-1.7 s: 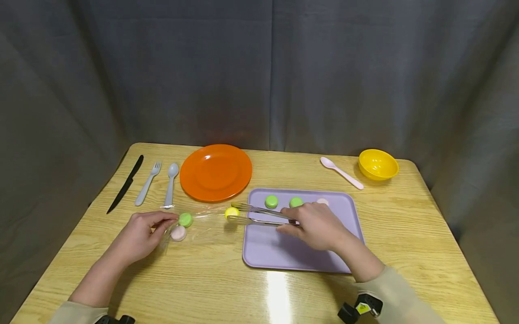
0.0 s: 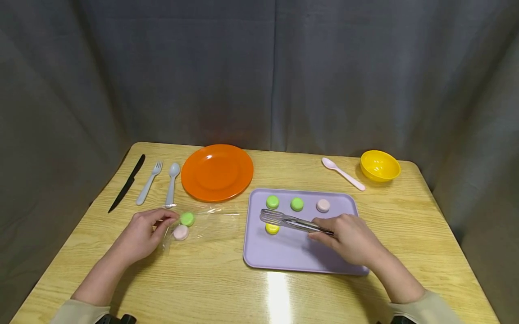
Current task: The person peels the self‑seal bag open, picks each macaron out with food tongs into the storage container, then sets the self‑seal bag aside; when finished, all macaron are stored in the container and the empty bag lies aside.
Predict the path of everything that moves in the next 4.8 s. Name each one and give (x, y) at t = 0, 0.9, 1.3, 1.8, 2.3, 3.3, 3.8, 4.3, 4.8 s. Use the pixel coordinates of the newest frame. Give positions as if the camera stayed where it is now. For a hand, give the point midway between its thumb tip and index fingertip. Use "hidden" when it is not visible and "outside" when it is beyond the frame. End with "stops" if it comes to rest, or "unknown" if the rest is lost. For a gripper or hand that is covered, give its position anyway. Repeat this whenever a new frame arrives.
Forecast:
metal food tongs: (297, 223) (248, 221) (234, 220) (222, 218) (219, 218) (214, 230) (211, 232) (228, 231) (232, 233)
pale pink macaron: (181, 232) (181, 232) (181, 232) (181, 232) (181, 227) (181, 231) (180, 232) (195, 232) (200, 233)
left hand: (182, 216) (182, 217) (184, 217) (186, 215) (184, 212) (186, 219) (185, 220) (186, 220) (196, 230)
right hand: (309, 231) (267, 227) (253, 226) (239, 223) (236, 226) (236, 234) (234, 236) (250, 236) (254, 238)

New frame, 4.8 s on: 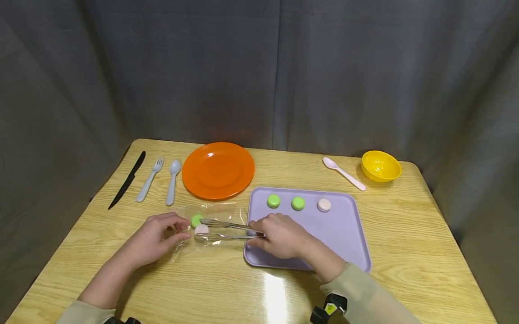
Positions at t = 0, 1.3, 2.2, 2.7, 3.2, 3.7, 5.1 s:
metal food tongs: (233, 231) (260, 224) (332, 232) (337, 232) (299, 229) (251, 228) (221, 224)
pale pink macaron: (201, 231) (229, 223) (298, 224) (301, 227) stops
left hand: (196, 228) (183, 224) (181, 221) (181, 220) (180, 219) (183, 221) (186, 222)
right hand: (255, 237) (280, 230) (344, 241) (345, 237) (315, 238) (274, 234) (243, 229)

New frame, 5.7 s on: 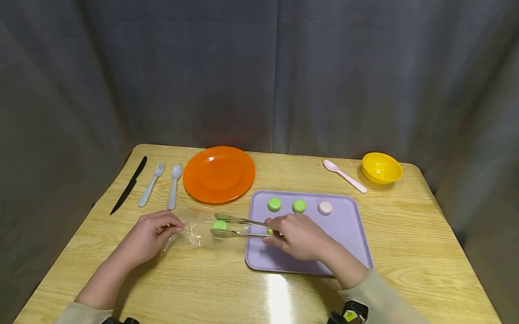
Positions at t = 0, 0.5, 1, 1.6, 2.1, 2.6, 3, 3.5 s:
metal food tongs: (247, 228) (292, 226) (334, 229) (359, 236) (363, 241) (385, 225) (403, 225) (400, 228)
green macaron: (219, 227) (262, 219) (300, 218) (327, 224) (329, 230) stops
left hand: (187, 226) (188, 226) (187, 226) (187, 226) (188, 227) (194, 227) (196, 233) (202, 238)
right hand: (268, 233) (311, 236) (347, 242) (371, 248) (373, 252) (388, 238) (402, 239) (402, 242)

